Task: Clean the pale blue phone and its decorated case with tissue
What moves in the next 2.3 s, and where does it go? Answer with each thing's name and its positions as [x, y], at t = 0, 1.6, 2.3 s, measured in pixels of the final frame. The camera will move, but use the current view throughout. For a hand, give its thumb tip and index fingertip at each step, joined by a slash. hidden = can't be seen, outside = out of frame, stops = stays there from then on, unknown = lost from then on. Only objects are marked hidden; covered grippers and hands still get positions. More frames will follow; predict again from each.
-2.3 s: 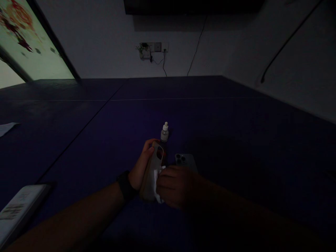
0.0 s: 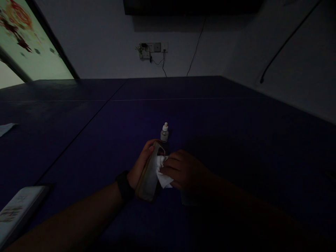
decorated phone case: hidden [154, 160] [159, 181]
white tissue: [163, 172] [172, 169] [170, 158]
right hand: [165, 179]/[161, 175] [169, 170]/[167, 170] [175, 160]/[169, 159]

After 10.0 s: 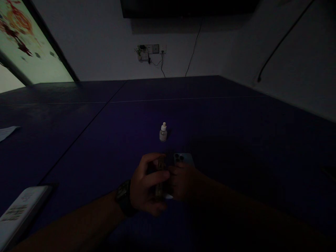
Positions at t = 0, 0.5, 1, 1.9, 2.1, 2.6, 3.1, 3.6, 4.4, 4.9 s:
decorated phone case: [160, 179] [157, 176] [154, 172] [161, 175] [162, 179] [161, 181] [161, 182] [160, 181] stops
white tissue: [169, 196] hidden hidden [177, 153] [166, 164] [160, 161] [159, 173] [160, 173] [156, 185] [167, 166]
left hand: [164, 212]/[168, 173] [163, 202]/[165, 172] [160, 200]/[160, 166] [152, 146]/[157, 146] [149, 145]/[158, 144] [145, 142]/[160, 146] [144, 142]/[159, 147] stops
right hand: [164, 189]/[165, 189] [164, 179]/[167, 184] unknown

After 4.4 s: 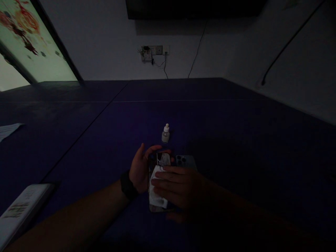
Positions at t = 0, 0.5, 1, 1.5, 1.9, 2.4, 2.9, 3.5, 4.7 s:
white tissue: [158, 186] [169, 168] [161, 185] [168, 178] [167, 178] [160, 161] [165, 159] [167, 168] [156, 176]
right hand: [167, 210]/[158, 186] [167, 194]/[161, 175] [168, 200]/[162, 187] [169, 195]/[164, 189] [168, 193]/[160, 185] [165, 182]/[159, 162] [164, 186]/[159, 163] [166, 190]/[160, 168] [157, 201]/[150, 172]

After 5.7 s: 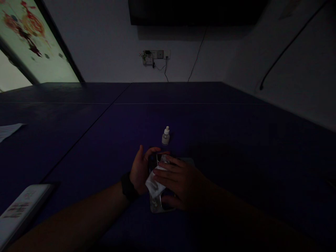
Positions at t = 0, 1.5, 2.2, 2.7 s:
white tissue: [156, 181] [152, 195] [156, 196] [161, 199]
right hand: [158, 207]/[150, 183] [159, 227]/[151, 206] [163, 223]/[153, 208] [165, 227]/[156, 215]

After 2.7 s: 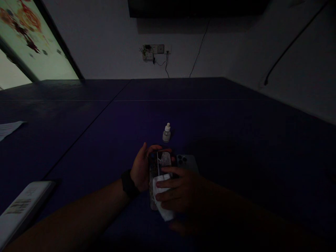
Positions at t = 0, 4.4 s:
white tissue: [163, 197] [152, 196]
right hand: [167, 225]/[158, 212] [163, 229]/[146, 204]

